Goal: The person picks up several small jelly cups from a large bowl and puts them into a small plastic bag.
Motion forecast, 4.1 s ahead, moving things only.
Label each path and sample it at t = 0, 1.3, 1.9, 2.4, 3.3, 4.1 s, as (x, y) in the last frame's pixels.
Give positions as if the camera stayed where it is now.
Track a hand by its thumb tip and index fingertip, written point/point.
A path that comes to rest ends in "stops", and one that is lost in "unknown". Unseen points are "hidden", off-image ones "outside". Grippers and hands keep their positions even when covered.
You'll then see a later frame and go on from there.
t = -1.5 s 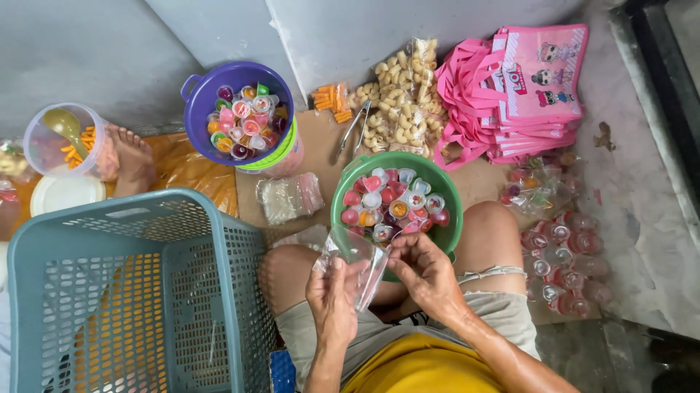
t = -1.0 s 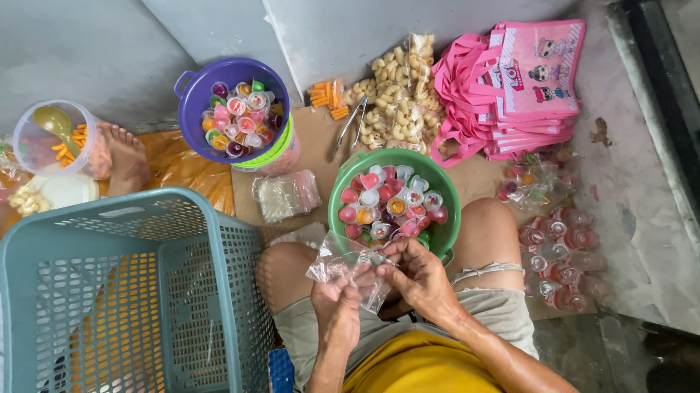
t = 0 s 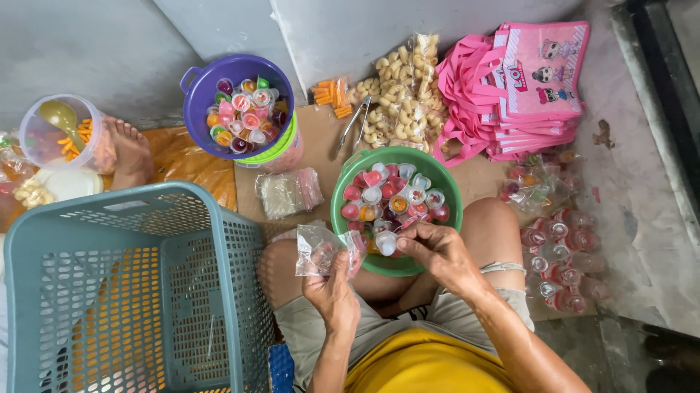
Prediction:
small clear plastic bag: (328, 252) (336, 253) (348, 251) (343, 257) (332, 254) (330, 256)
white jelly cup: (386, 242) (357, 244) (370, 246) (363, 247) (348, 239) (344, 241)
green jelly cup: hidden hidden (381, 258) (377, 259) (349, 259) (346, 258)
left hand: (343, 255)/(330, 246) (355, 262)/(335, 239) (370, 264)/(354, 236) (369, 268)/(347, 242) (354, 265)/(331, 240) (348, 264)/(335, 247)
right hand: (401, 244)/(399, 250) (426, 242)/(418, 231) (400, 275)/(392, 266) (380, 272)/(384, 256) (408, 250)/(395, 241) (401, 262)/(390, 240)

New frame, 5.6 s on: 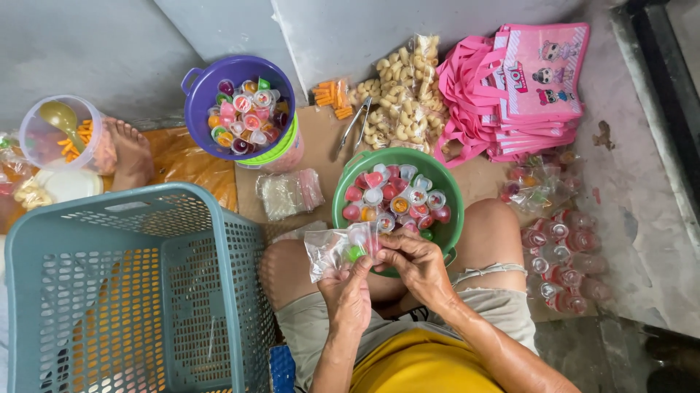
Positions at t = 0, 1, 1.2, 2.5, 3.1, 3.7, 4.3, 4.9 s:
small clear plastic bag: (341, 250) (346, 251) (365, 246) (393, 270) (391, 268) (387, 270) (388, 268) (429, 265)
white jelly cup: (341, 245) (343, 242) (355, 246) hidden hidden hidden hidden (420, 272)
green jelly cup: (354, 253) (340, 258) (359, 262) (401, 279) hidden hidden (409, 273) hidden
pink jelly cup: (374, 251) (361, 251) (376, 249) (397, 265) (396, 269) (398, 272) (398, 272) (436, 262)
left hand: (368, 264)/(348, 239) (368, 258)/(365, 257) (348, 270)/(359, 249) (383, 260)/(388, 253) (388, 266)/(374, 245) (384, 268)/(367, 239) (364, 267)/(351, 251) (394, 259)/(390, 245)
right hand: (380, 253)/(375, 241) (386, 256)/(375, 242) (391, 255)/(388, 256) (405, 252)/(415, 228) (401, 263)/(412, 235) (413, 264)/(425, 247) (418, 259)/(427, 247) (437, 286)/(438, 266)

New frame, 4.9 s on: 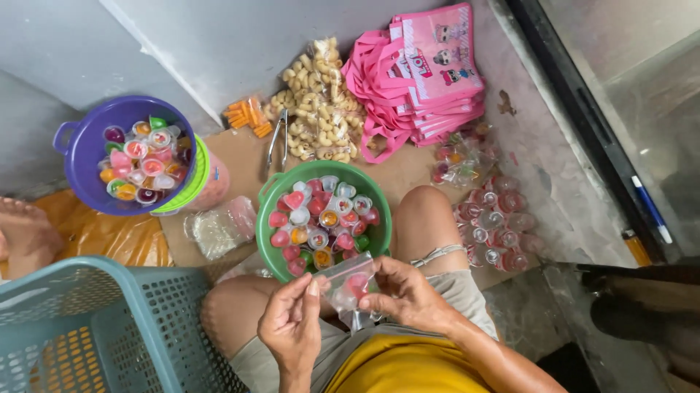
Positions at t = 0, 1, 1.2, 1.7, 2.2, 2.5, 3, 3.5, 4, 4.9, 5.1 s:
small clear plastic bag: hidden hidden hidden hidden hidden hidden (230, 277) (387, 246) (409, 244) (421, 238) (428, 232)
left hand: (316, 292)/(309, 279) (242, 260)/(241, 264) (249, 251)/(245, 262) (236, 264)/(236, 263) (235, 264)/(234, 267) (207, 263)/(215, 263) (218, 289)/(216, 283) (165, 308)/(188, 302) (189, 319)/(199, 316) unknown
right hand: (363, 308)/(361, 286) (439, 230)/(445, 223) (440, 227)/(444, 221) (438, 225)/(443, 219) (435, 226)/(439, 220) (435, 228)/(443, 217) (275, 305)/(274, 270) (398, 264)/(390, 260) (423, 253)/(418, 247) (427, 252)/(432, 240) (426, 249)/(437, 225)

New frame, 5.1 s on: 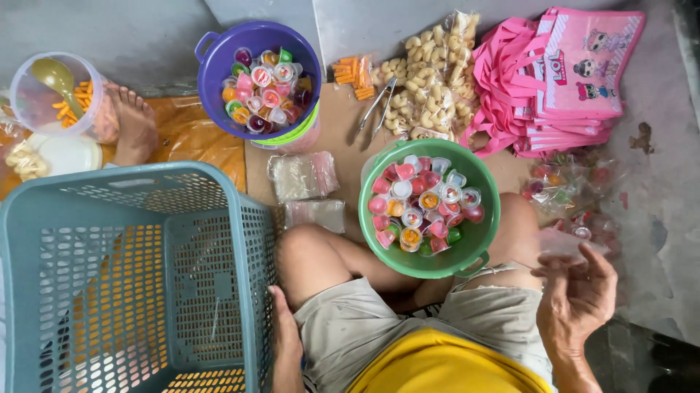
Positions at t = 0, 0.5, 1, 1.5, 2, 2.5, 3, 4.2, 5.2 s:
small clear plastic bag: (567, 250) (398, 264) (388, 234) (380, 235) (389, 250) (366, 250) (375, 248) (385, 254) (395, 248)
white jelly cup: hidden hidden hidden (445, 246) (405, 249) (376, 250) (387, 247) stops
left hand: (292, 361)/(270, 339) (398, 284)/(395, 276) (411, 263)/(392, 247) (398, 249)/(391, 246) (416, 270)/(399, 247) (391, 271)/(363, 237) (392, 264)/(373, 235) (401, 272)/(379, 237) (412, 268)/(382, 228)
right hand: (554, 266)/(583, 247) (429, 286)/(432, 233) (468, 212)/(462, 197) (459, 250)/(454, 253) (424, 266)/(421, 258) (441, 233)/(445, 220) (434, 267)/(426, 254) (432, 248)/(425, 237) (433, 246)/(434, 238)

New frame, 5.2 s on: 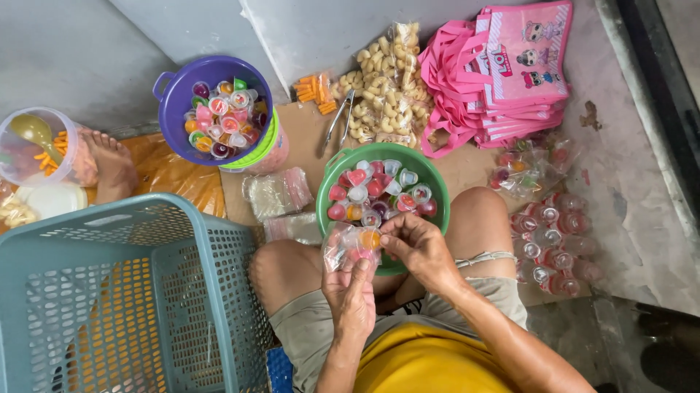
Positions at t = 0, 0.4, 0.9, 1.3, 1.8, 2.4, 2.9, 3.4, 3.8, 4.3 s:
small clear plastic bag: (350, 248) (333, 259) (329, 270) (344, 268) (335, 274) (353, 260) (382, 285) (382, 279) (386, 275) (378, 264)
white jelly cup: (339, 251) (326, 255) (325, 266) (337, 264) (329, 268) (346, 261) hidden hidden hidden hidden
pink jelly cup: (354, 255) (334, 270) (332, 283) (347, 280) (341, 283) (363, 271) (392, 288) (394, 283) (396, 280) hidden
orange jelly cup: (370, 239) (348, 254) (351, 273) (358, 263) (349, 264) (367, 254) (384, 277) (378, 269) (377, 272) (373, 264)
left hand: (366, 264)/(338, 231) (355, 274)/(319, 242) (352, 286)/(330, 263) (364, 285)/(348, 262) (365, 279)/(346, 258) (355, 280)/(337, 251) (377, 284)/(377, 264) (362, 265)/(373, 265) (366, 258)/(376, 259) (357, 252)/(367, 259)
right hand: (385, 241)/(385, 233) (367, 261)/(359, 254) (355, 290)/(350, 260) (374, 270)/(372, 263) (367, 274)/(359, 270) (377, 263)/(374, 254) (393, 265)/(392, 260) (399, 255)/(408, 232) (399, 264)/(404, 239) (385, 272)/(388, 242)

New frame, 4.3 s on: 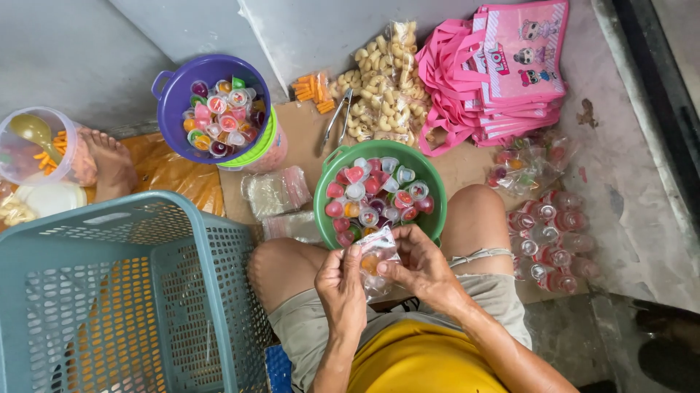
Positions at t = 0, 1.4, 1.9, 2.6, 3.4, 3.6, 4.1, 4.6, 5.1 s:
small clear plastic bag: (376, 262) (385, 265) (385, 266) (386, 266) (389, 271) (389, 270) (413, 279) (430, 279) (450, 281)
orange jelly cup: (371, 262) (381, 272) (385, 273) (388, 276) (394, 277) (393, 276) (409, 281) (424, 287) (453, 283)
left hand: (355, 250)/(365, 257) (376, 256)/(374, 250) (380, 261)/(376, 250) (385, 263)/(372, 249) (373, 273)/(353, 250) (366, 272)/(350, 257) (404, 283)/(389, 266) (417, 275)/(402, 263) (389, 245)/(384, 229)
right hand: (383, 269)/(386, 240) (399, 247)/(410, 235) (402, 241)/(415, 235) (396, 252)/(414, 236) (412, 263)/(427, 252) (413, 260)/(427, 253) (425, 282)/(431, 248) (454, 277)/(462, 270) (471, 272)/(465, 262)

